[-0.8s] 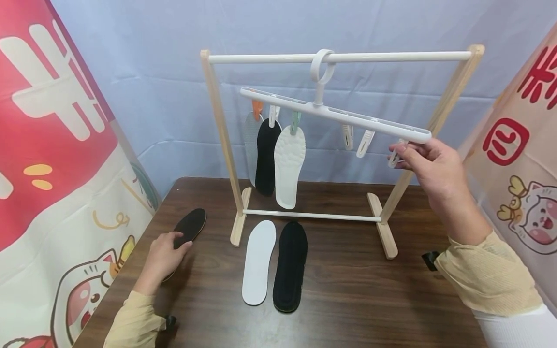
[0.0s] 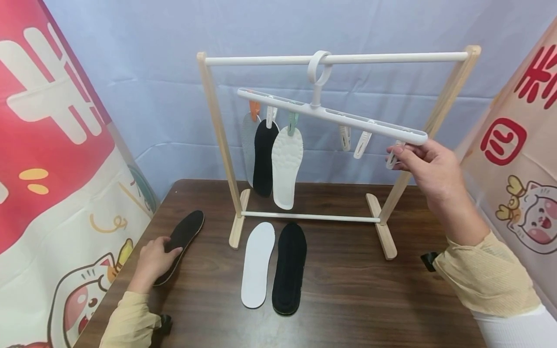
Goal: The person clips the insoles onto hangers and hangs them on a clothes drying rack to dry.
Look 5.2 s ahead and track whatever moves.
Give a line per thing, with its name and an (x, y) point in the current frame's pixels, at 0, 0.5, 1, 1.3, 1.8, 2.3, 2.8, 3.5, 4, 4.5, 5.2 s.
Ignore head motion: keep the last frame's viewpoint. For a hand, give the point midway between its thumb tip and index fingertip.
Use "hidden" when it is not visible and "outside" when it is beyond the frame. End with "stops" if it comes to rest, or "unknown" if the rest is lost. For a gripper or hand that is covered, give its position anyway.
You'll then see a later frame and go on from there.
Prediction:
black insole: (180, 246) (180, 247) (179, 246) (185, 245) (195, 248) (214, 252) (238, 256) (260, 255) (269, 254) (279, 252) (294, 249)
left hand: (181, 243) (178, 246) (178, 243) (184, 241) (197, 246) (215, 252) (237, 256) (261, 255) (269, 254) (277, 250) (292, 248)

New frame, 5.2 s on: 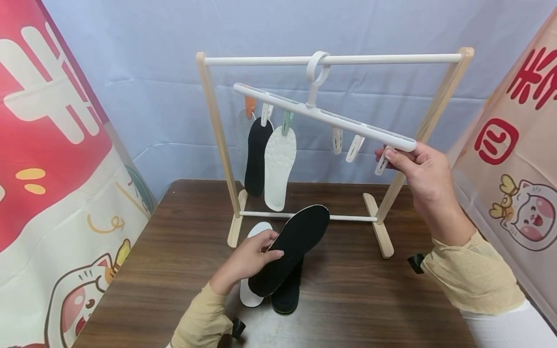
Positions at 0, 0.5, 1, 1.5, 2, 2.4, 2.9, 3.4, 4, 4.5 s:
black insole: (291, 249) (298, 246) (309, 242) (318, 236) (326, 232) (332, 229) (336, 226) (341, 225) stops
left hand: (289, 248) (296, 245) (306, 242) (315, 237) (322, 233) (328, 231) (332, 229) (335, 228) stops

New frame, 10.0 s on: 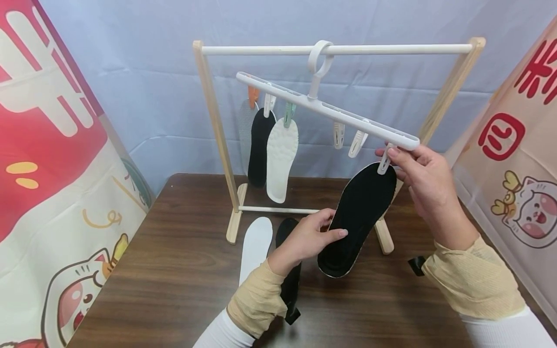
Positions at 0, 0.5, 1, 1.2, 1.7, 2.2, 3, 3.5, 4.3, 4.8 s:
black insole: (358, 218) (358, 217) (358, 214) (358, 213) (358, 210) (360, 208) (364, 201) (364, 200) (381, 196) (380, 193)
left hand: (352, 226) (352, 226) (349, 229) (348, 229) (344, 229) (336, 231) (322, 226) (315, 226) (289, 232) (271, 240)
right hand: (392, 147) (392, 147) (392, 147) (391, 147) (393, 147) (392, 147) (393, 146) (394, 145) (403, 140) (405, 140)

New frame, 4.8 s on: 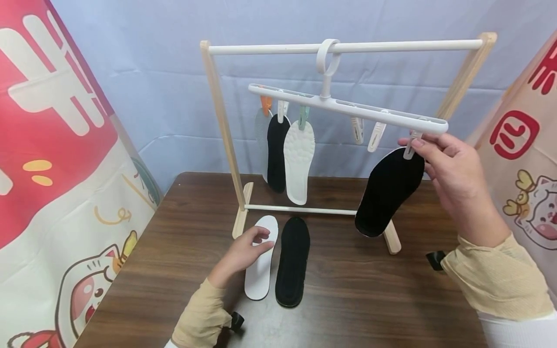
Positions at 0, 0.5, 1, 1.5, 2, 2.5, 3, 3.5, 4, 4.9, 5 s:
left hand: (278, 239) (269, 242) (265, 245) (261, 248) (263, 252) (263, 252) (263, 251) (262, 246) (266, 243) (278, 240) (279, 240)
right hand: (415, 138) (418, 143) (429, 146) (437, 149) (426, 150) (421, 151) (413, 150) (403, 147) (395, 141) (389, 131) (389, 131)

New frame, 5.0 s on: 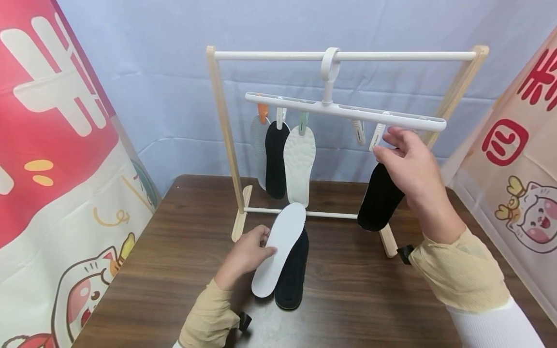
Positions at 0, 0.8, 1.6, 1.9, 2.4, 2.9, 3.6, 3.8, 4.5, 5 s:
smooth white insole: (279, 249) (286, 250) (292, 251) (295, 250) (298, 248) (303, 244) (307, 239) (309, 235) (316, 224) (321, 218)
left hand: (279, 242) (286, 244) (293, 244) (295, 244) (298, 242) (302, 239) (305, 234) (307, 232) (313, 220) (318, 217)
right hand: (388, 136) (385, 126) (375, 131) (376, 130) (372, 134) stops

